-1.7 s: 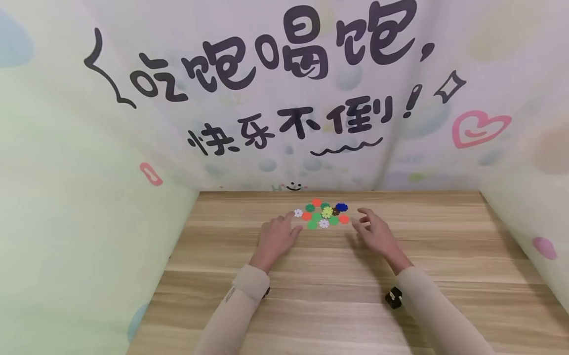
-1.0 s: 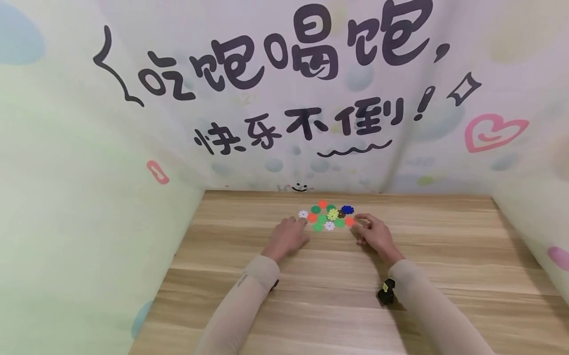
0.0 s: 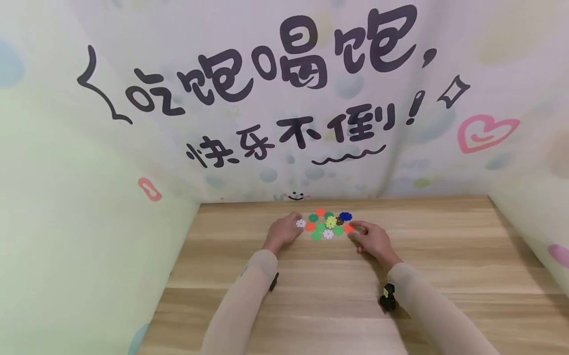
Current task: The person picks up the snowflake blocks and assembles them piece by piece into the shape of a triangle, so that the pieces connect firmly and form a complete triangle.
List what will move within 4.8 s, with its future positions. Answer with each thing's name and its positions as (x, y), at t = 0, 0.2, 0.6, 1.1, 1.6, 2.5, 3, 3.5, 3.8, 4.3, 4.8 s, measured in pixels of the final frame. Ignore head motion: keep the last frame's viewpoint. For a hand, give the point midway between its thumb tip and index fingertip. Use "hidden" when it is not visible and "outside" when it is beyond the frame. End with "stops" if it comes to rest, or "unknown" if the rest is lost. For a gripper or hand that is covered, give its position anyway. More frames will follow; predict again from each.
white snowflake block: (300, 224) (301, 222) (301, 223) (301, 224) (300, 224) (311, 224) (316, 219) (320, 222) (323, 224) stops
left hand: (302, 220) (302, 222) (301, 223) (301, 224) (301, 223) (309, 224) (317, 221) (321, 224) (324, 225) (328, 228) (328, 229)

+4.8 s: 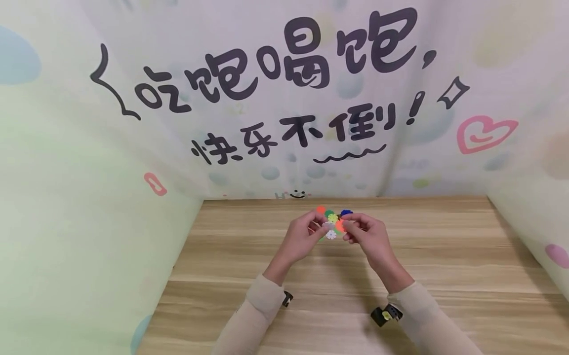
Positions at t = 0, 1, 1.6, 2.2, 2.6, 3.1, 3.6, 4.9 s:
white snowflake block: (327, 223) (329, 227) (330, 229) (323, 225) (321, 225) (322, 227) (323, 228) (328, 235)
right hand: (342, 220) (341, 223) (339, 225) (340, 220) (351, 211) (354, 211) (354, 214) (345, 213)

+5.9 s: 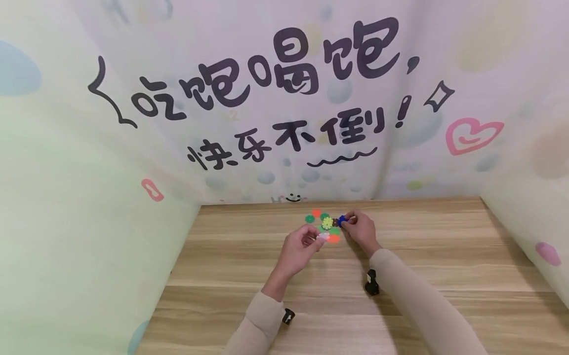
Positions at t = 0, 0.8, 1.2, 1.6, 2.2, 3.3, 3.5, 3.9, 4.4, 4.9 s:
blue snowflake block: (342, 220) (348, 229) (346, 223) (346, 228) (343, 233) stops
right hand: (343, 221) (349, 224) (347, 221) (348, 226) (345, 230) stops

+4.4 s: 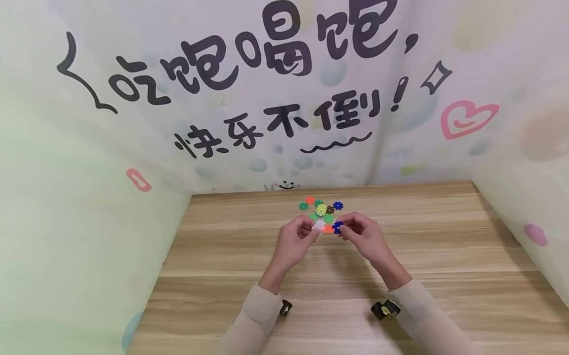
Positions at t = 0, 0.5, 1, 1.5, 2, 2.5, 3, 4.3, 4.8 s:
white snowflake block: (319, 226) (318, 224) (314, 226) (311, 226) (308, 228) stops
orange snowflake block: (328, 229) (328, 227) (323, 228) (320, 228) (318, 229) stops
right hand: (338, 225) (337, 223) (337, 215) (341, 204) (338, 205) (334, 208) (330, 214) (327, 218) (327, 219)

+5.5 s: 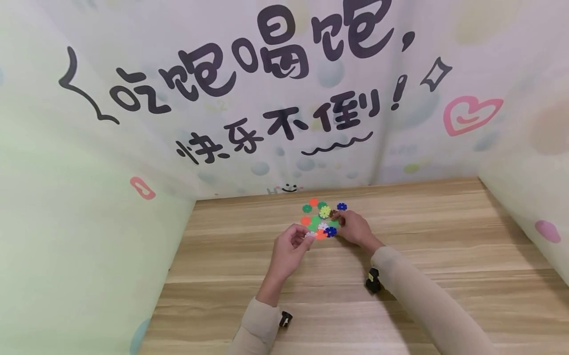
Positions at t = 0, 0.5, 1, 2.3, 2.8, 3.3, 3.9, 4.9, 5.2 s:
light green snowflake block: (334, 224) (336, 225) (340, 222) (348, 226) (348, 227) (345, 227) (342, 229) stops

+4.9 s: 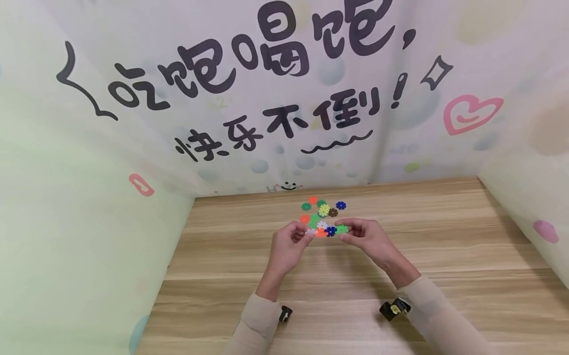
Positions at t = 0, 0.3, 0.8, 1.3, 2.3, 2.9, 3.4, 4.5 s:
white snowflake block: (311, 232) (311, 233) (309, 234) (309, 235) (309, 236) (310, 237) (307, 235) (302, 239)
blue snowflake block: (331, 231) (330, 232) (328, 234) (328, 232) (328, 234) (329, 234) (327, 232) (321, 237)
light green snowflake block: (342, 230) (341, 231) (339, 233) (339, 231) (338, 232) (338, 229) (337, 230) (331, 235)
right hand: (336, 230) (335, 230) (333, 234) (332, 232) (333, 232) (334, 231) (333, 233) (327, 220)

